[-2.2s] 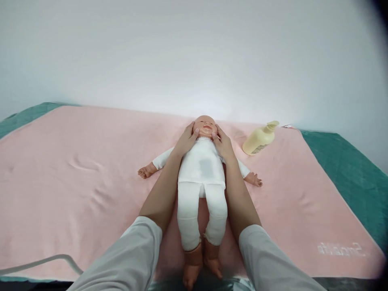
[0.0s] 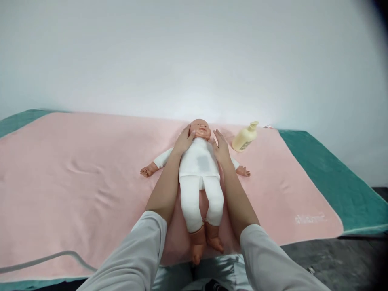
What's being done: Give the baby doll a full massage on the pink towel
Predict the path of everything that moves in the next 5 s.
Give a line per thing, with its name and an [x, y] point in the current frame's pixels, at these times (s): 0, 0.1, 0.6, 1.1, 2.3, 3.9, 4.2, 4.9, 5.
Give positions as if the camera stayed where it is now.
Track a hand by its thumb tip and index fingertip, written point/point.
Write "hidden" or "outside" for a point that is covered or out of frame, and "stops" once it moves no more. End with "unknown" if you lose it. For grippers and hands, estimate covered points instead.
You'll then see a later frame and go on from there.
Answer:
left hand: [196, 130]/[191, 125] [196, 130]/[191, 125] [182, 124]/[181, 121] [166, 133]/[166, 132] [249, 118]/[250, 126] [209, 140]/[209, 124] [203, 142]/[201, 127] [216, 145]/[219, 137] [206, 134]/[210, 137]
right hand: [212, 137]/[213, 131] [218, 139]/[216, 134] [245, 160]/[249, 157] unknown

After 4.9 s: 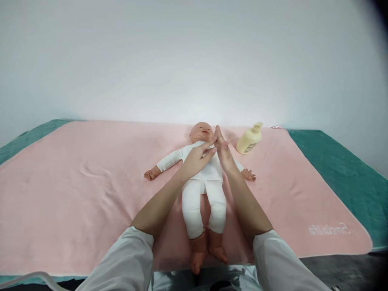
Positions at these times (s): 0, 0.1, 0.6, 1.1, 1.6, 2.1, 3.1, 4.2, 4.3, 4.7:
left hand: [215, 148]/[220, 140] [204, 137]/[210, 140] [202, 142]/[207, 149] [210, 174]/[218, 172] [211, 173]/[218, 170] [210, 168]/[215, 158] [195, 161]/[190, 146] [210, 177]/[213, 163] [213, 178]/[217, 165] [211, 172]/[215, 160]
right hand: [225, 141]/[214, 126] [214, 146]/[205, 137] [195, 161]/[188, 153] [201, 154]/[198, 142] [210, 149]/[203, 141] [218, 144]/[210, 142] [197, 169]/[192, 166] [210, 164]/[203, 150] [211, 163]/[204, 150] [218, 152]/[210, 145]

